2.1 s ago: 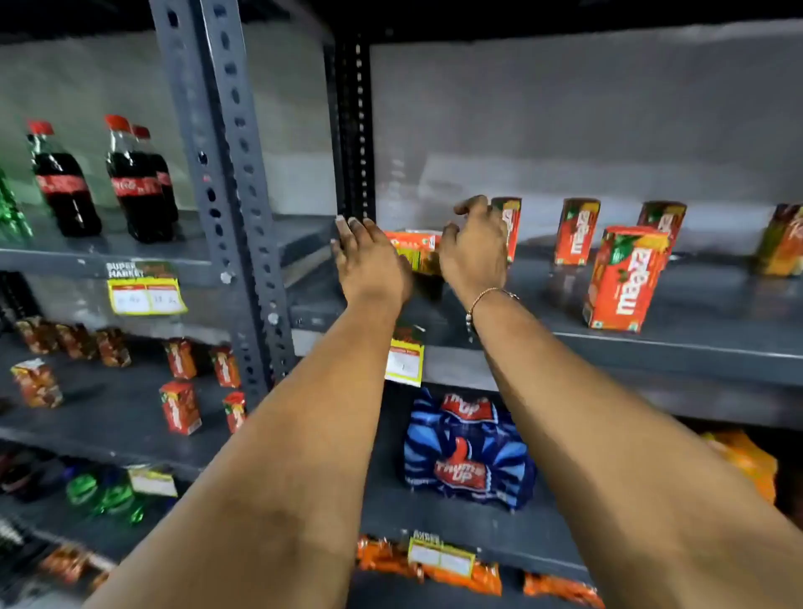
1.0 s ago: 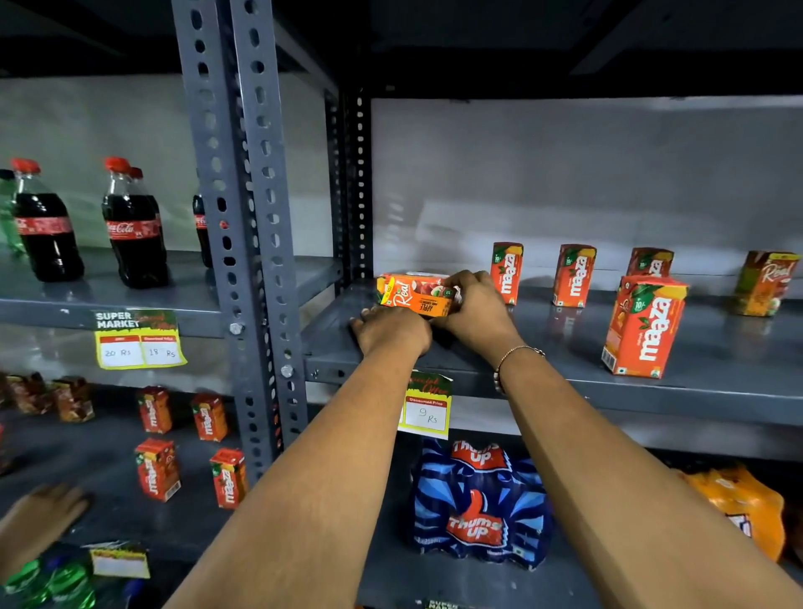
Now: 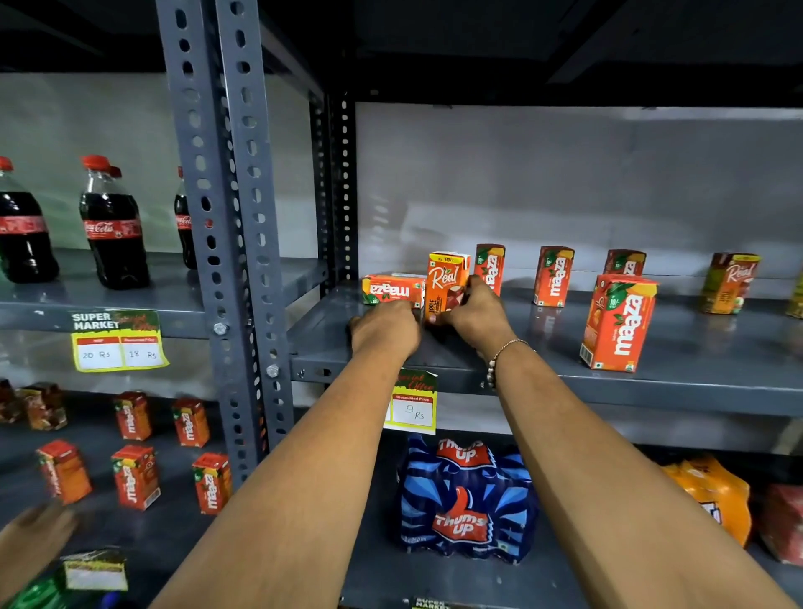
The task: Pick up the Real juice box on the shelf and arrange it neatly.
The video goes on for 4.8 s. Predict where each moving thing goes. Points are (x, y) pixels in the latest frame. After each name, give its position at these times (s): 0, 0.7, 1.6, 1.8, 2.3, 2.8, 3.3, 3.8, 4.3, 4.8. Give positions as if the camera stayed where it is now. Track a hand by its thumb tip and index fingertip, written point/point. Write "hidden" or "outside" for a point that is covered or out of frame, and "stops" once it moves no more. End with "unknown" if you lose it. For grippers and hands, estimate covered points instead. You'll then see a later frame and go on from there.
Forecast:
orange Real apple juice box: (445, 286) (452, 256) outside outside outside outside outside outside outside outside
left hand: (405, 322)/(405, 314) (420, 292)/(412, 299) outside/(766, 270) outside/(754, 296) (796, 353)/(744, 344) (790, 351)/(753, 354) (792, 348)/(746, 350) outside/(753, 352) outside outside
right hand: (428, 314)/(452, 286) (441, 285)/(460, 263) outside outside outside outside outside outside outside outside

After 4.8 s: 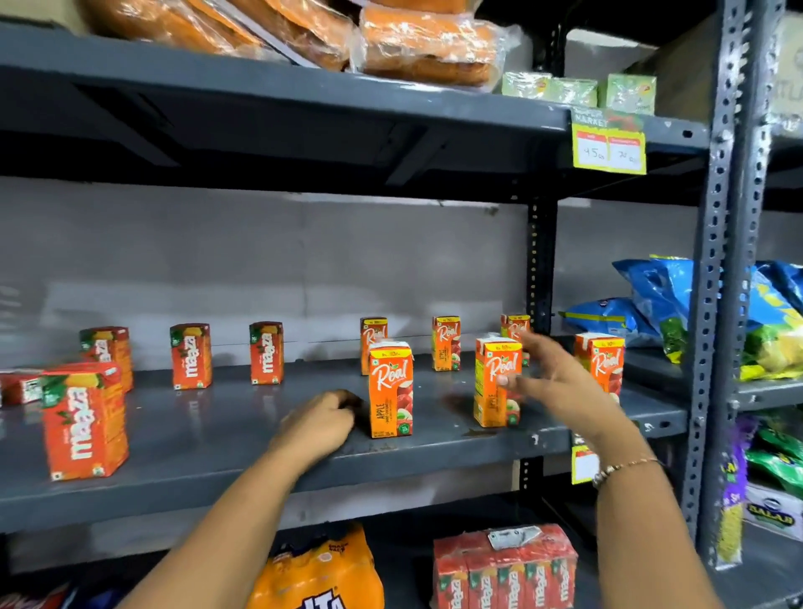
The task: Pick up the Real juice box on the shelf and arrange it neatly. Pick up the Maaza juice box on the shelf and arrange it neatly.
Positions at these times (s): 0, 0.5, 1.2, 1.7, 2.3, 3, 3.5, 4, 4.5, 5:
red Maaza juice box: outside outside outside outside outside outside outside (184, 391) (218, 404) (213, 405)
left hand: (353, 409)/(370, 403) (179, 324)/(184, 280) outside outside outside outside outside/(7, 407) (58, 429)/(94, 429) (42, 450)/(81, 415) (83, 439)/(94, 434)
right hand: (495, 382)/(508, 332) (204, 270)/(185, 242) outside outside outside outside (33, 281)/(24, 266) (178, 431)/(191, 402) (203, 445)/(220, 412) (197, 443)/(216, 409)

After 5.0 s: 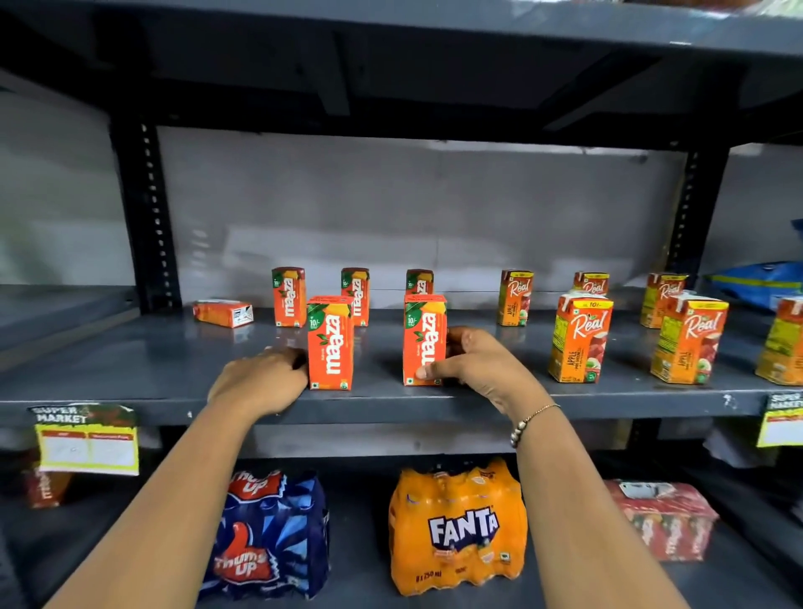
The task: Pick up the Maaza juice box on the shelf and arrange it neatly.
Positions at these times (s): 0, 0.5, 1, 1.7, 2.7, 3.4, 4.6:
red Maaza juice box: (223, 313) (223, 313) (223, 313) (223, 313) (226, 313) (204, 324) (244, 343)
left hand: (314, 359)/(309, 356) (313, 361)/(309, 359) (318, 359)/(311, 357) (312, 357)/(308, 359) (155, 352)/(168, 346) (151, 354)/(169, 345) (224, 380)/(234, 352)
right hand: (415, 371)/(427, 344) (416, 380)/(422, 348) (423, 382)/(428, 345) (432, 309)/(469, 293) (214, 324)/(237, 298) (174, 322)/(200, 324) (334, 381)/(366, 340)

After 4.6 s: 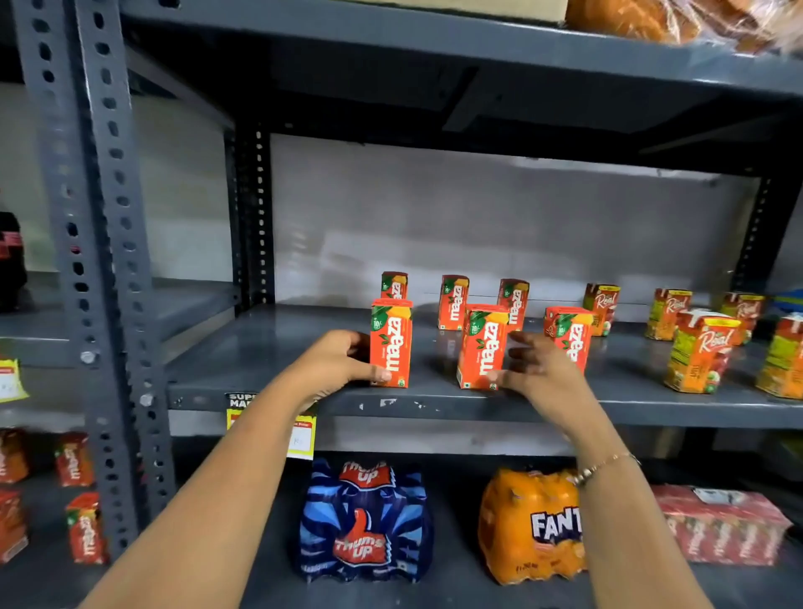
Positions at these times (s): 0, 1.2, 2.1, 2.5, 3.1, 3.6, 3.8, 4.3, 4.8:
red Maaza juice box: (567, 338) (567, 338) (558, 346) (558, 346) (550, 347) (555, 347) stops
red Maaza juice box: (483, 348) (470, 343) (475, 338) (463, 336) (474, 343) stops
left hand: (391, 377)/(390, 351) (394, 376)/(391, 358) (491, 366)/(469, 308) (475, 363)/(459, 335) (492, 374)/(462, 348) (479, 373)/(462, 350) (476, 372)/(459, 349) (469, 372)/(458, 353) (467, 369)/(461, 355)
right hand: (487, 382)/(505, 345) (461, 376)/(466, 346) (559, 378)/(568, 342) (551, 381)/(554, 345) stops

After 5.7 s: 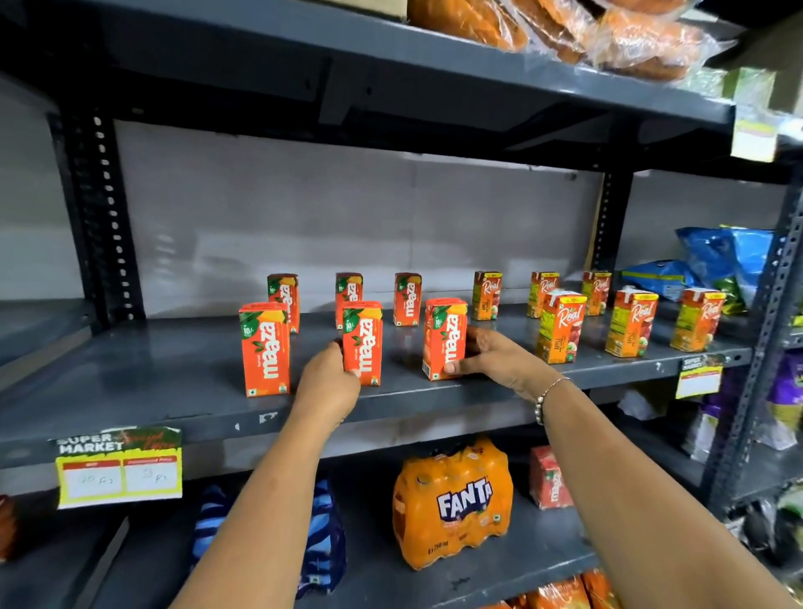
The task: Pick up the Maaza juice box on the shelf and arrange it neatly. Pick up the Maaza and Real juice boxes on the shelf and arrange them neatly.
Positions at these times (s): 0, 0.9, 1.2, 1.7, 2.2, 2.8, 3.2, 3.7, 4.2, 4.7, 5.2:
left hand: (357, 366)/(351, 351) (366, 372)/(357, 355) (370, 372)/(360, 359) (369, 372)/(357, 355) (365, 371)/(353, 353) (461, 364)/(427, 314) (460, 376)/(449, 343) (457, 375)/(436, 347) stops
right hand: (441, 369)/(443, 338) (441, 368)/(438, 341) (443, 370)/(439, 341) (442, 371)/(441, 343) (444, 369)/(441, 340) (617, 330)/(631, 324) (558, 355)/(550, 324) (557, 352)/(547, 332) stops

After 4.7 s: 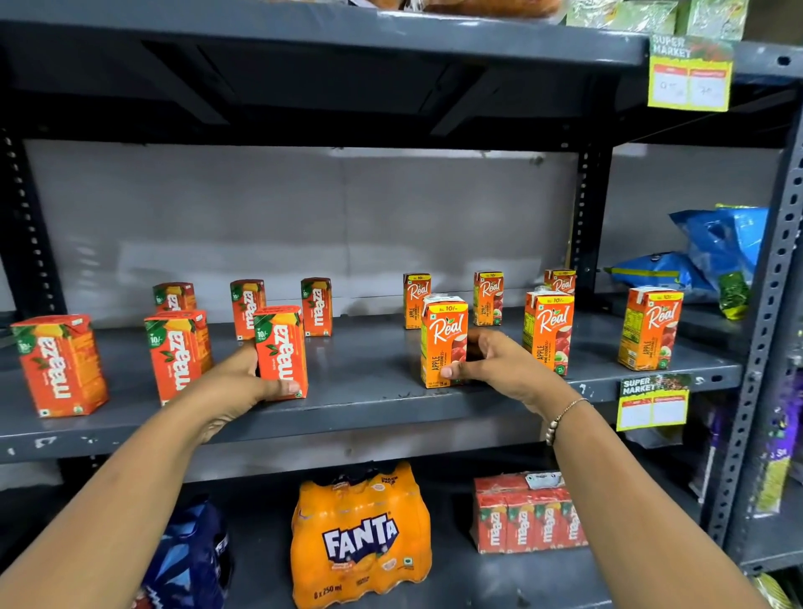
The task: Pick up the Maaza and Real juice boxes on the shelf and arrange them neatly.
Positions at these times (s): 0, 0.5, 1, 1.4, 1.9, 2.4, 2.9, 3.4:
left hand: (296, 392)/(291, 358) (299, 391)/(290, 356) (298, 392)/(290, 355) (299, 392)/(290, 355) (271, 408)/(243, 325) (446, 369)/(415, 317) (447, 373)/(434, 343) (447, 372)/(436, 343)
right hand: (439, 372)/(437, 350) (435, 370)/(436, 348) (435, 371)/(436, 351) (436, 370)/(437, 349) (478, 369)/(479, 322) (545, 366)/(542, 328) (543, 369)/(539, 342) (546, 371)/(538, 332)

